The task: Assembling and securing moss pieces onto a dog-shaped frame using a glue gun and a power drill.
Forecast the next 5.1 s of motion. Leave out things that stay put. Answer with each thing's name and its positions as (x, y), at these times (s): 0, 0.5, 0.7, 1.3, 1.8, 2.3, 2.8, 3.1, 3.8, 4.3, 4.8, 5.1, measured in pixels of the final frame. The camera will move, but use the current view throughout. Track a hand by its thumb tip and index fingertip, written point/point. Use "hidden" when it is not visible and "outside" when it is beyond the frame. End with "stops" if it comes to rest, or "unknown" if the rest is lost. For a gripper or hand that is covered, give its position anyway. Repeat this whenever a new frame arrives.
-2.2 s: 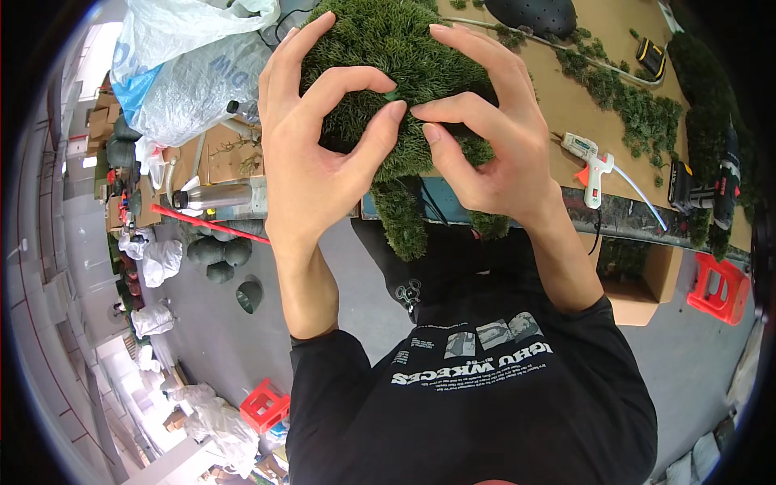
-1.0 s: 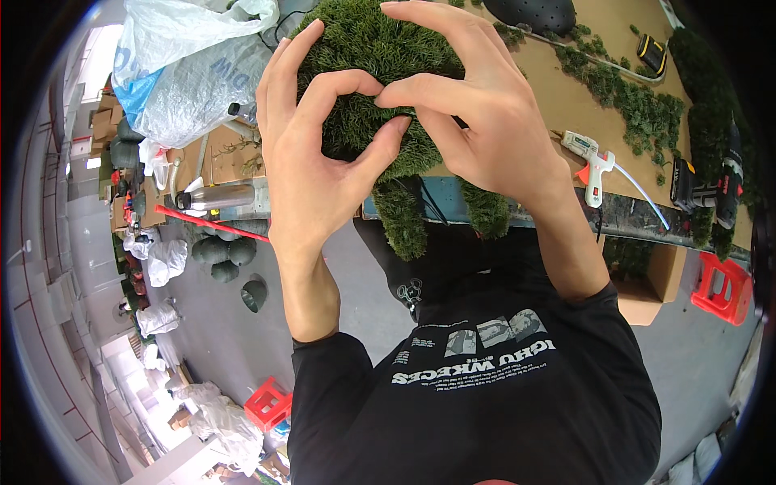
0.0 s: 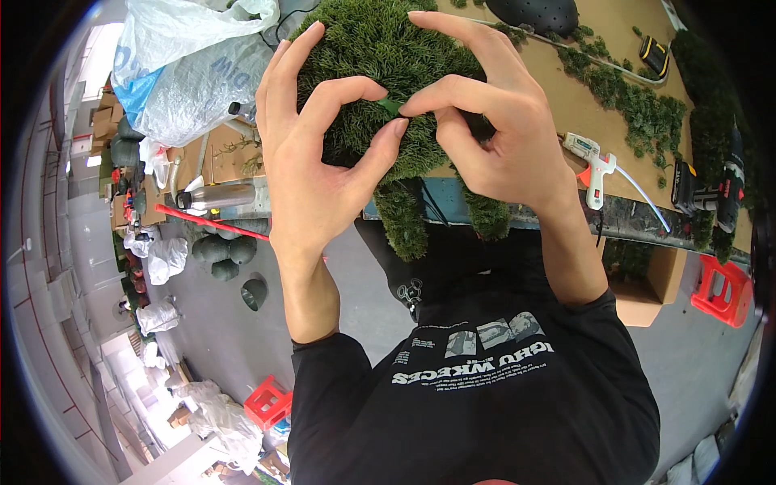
black and red cordless drill: (723, 190) (723, 190) (723, 190) (723, 190) (723, 190) (723, 190) (723, 190) (723, 190) (723, 190) (724, 189) (750, 220) (661, 207)
left hand: (390, 125)/(377, 91) (384, 122)/(371, 88) (383, 121)/(375, 91) (382, 128)/(390, 92) (387, 132)/(391, 89) (392, 130)/(388, 87) (386, 133)/(380, 89) (375, 123)/(386, 92) (371, 130)/(367, 91) (380, 122)/(378, 87) (386, 130)/(385, 91) (395, 123)/(392, 85)
right hand: (447, 109)/(415, 105) (416, 89)/(447, 87) (416, 86)/(460, 80) (427, 152)/(414, 131) (382, 227)/(373, 186) (350, 245)/(369, 208) (350, 239)/(370, 188) (339, 236)/(357, 194) (585, 177)/(586, 159) (706, 185)/(717, 178) (725, 214)/(732, 183) (639, 213)/(655, 192)

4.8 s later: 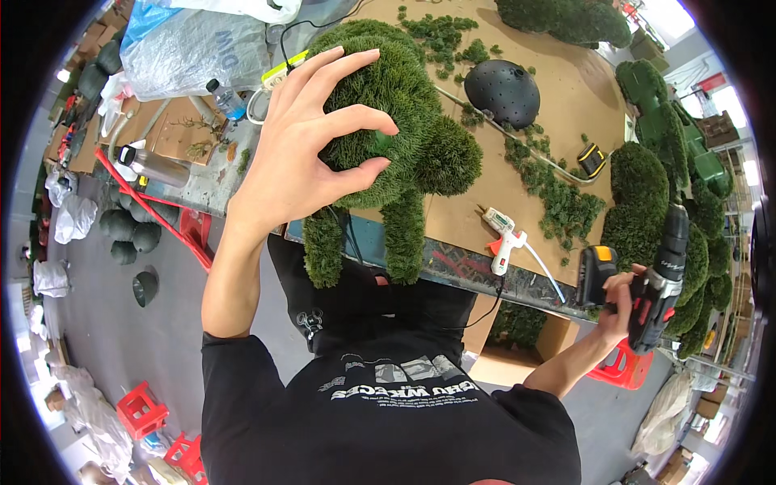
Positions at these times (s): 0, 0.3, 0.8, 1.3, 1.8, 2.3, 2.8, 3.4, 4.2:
black and red cordless drill: (649, 289) (561, 278) (492, 247) (486, 246) (479, 242) (457, 245) (419, 220) (626, 295) (633, 273)
right hand: (623, 283)/(634, 261) (541, 279)/(559, 264) (502, 293)/(501, 236) (499, 293)/(503, 251) (504, 299)/(518, 255) (499, 319)/(523, 267) (498, 300)/(515, 248) (601, 328)/(617, 302) (616, 268)/(624, 263)

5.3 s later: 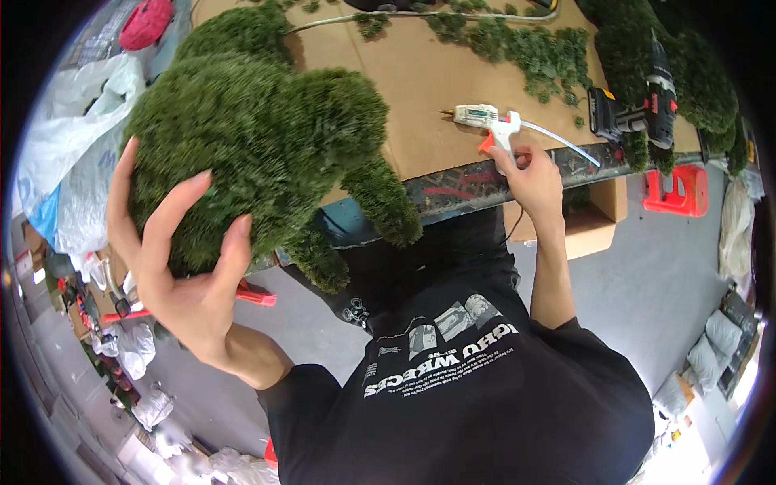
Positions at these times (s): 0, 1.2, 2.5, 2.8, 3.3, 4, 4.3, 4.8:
white hot glue gun: (493, 125) (380, 239) (342, 232) (344, 227) (344, 228) (330, 245) (373, 259) (528, 134)
left hand: (239, 218)/(200, 169) (245, 208)/(223, 159) unknown
right hand: (494, 150)/(519, 155) (396, 238)/(374, 212) (382, 235)/(372, 217) (376, 235)/(373, 213) (374, 239)/(372, 218) (362, 266)/(361, 239) (393, 283)/(382, 251) (523, 140)/(515, 152)

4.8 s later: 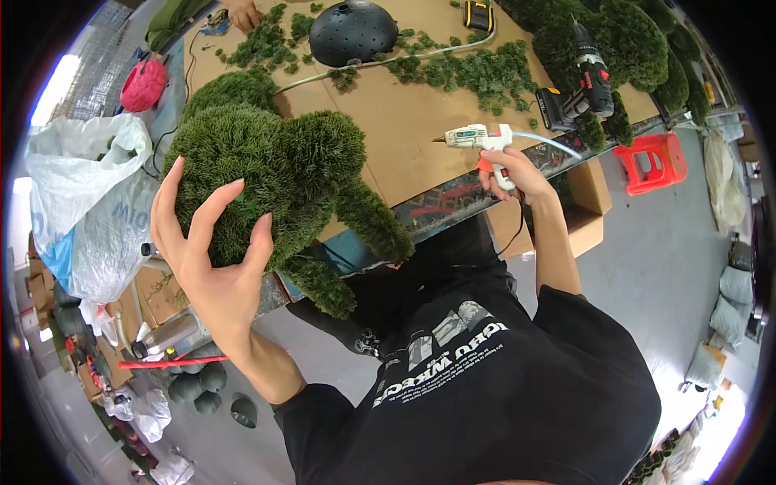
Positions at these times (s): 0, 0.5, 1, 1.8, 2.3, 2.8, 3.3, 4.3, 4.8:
white hot glue gun: (487, 143) (469, 143) stops
small green moss sprig: hidden hidden hidden hidden (450, 79) (464, 72) (430, 91) (282, 166) (288, 176)
left hand: (259, 218)/(239, 181) (262, 218)/(243, 182) (262, 220)/(244, 183) (246, 212)/(231, 187) (247, 211)/(233, 187) (246, 213)/(232, 187) (256, 208)/(241, 184) (248, 212)/(243, 181) (245, 209)/(243, 180)
right hand: (485, 150)/(481, 163) (407, 114)/(419, 92) (270, 186)/(276, 111) (428, 78)/(433, 55) (443, 83)/(447, 74) (474, 67)/(459, 63) (438, 87)/(419, 72) (286, 166)/(272, 157) (292, 182)/(285, 164)

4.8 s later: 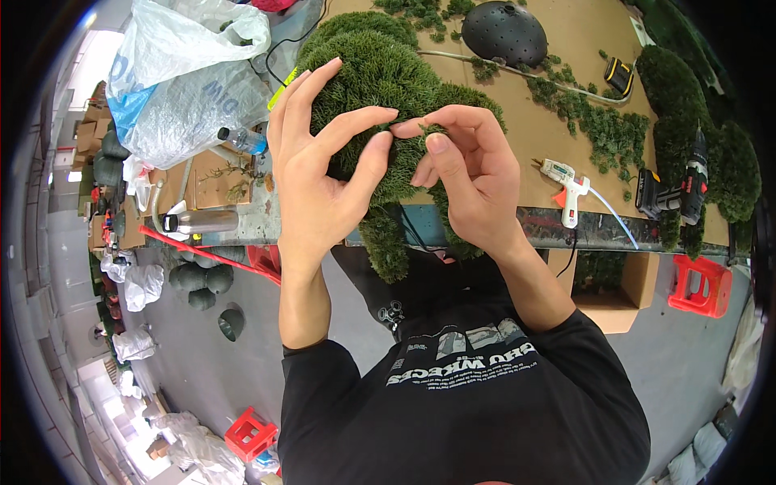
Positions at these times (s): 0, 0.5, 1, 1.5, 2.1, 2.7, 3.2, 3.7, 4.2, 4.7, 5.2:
small green moss sprig: (430, 131) (432, 126) (430, 127) (441, 119) (419, 122) (394, 129) (395, 128) (393, 127) (389, 125) stops
left hand: (370, 139)/(384, 112) (364, 139)/(382, 113) (366, 146)/(379, 149) (361, 138)/(371, 120) (356, 136)/(363, 107) (367, 135)/(374, 107) (362, 132)/(369, 104) (362, 133)/(369, 106) (361, 133)/(369, 106) (357, 131)/(366, 103) (363, 134)/(373, 109)
right hand: (432, 138)/(431, 119) (438, 131)/(429, 114) (434, 134)/(432, 117) (446, 123)/(433, 106) (421, 125)/(416, 115) (404, 134)/(400, 122) (404, 133)/(400, 121) (401, 132)/(402, 126) (397, 133)/(403, 129) (396, 130)/(402, 120) (398, 130)/(403, 120)

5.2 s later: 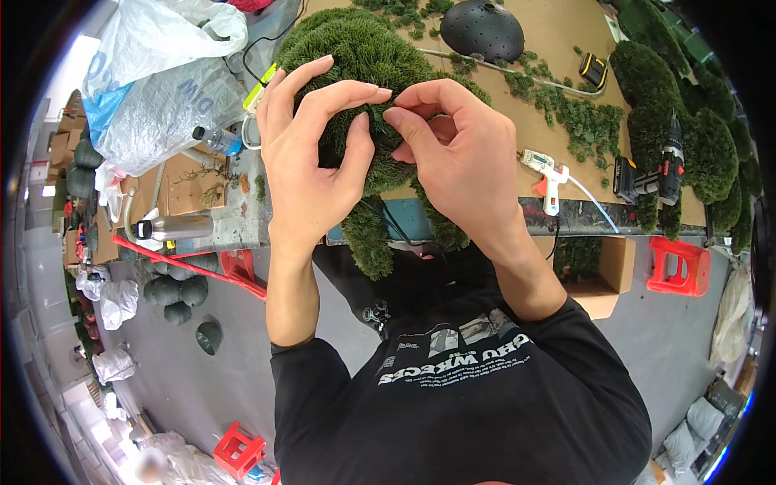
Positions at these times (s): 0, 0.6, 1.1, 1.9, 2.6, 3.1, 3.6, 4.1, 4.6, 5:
left hand: (358, 117)/(373, 90) (359, 118)/(374, 91) (358, 118)/(374, 91) (356, 121)/(370, 87) (377, 125)/(360, 90) (372, 132)/(359, 98) (355, 126)/(369, 111) (355, 128)/(363, 115) (354, 124)/(350, 113) (355, 119)/(351, 111)

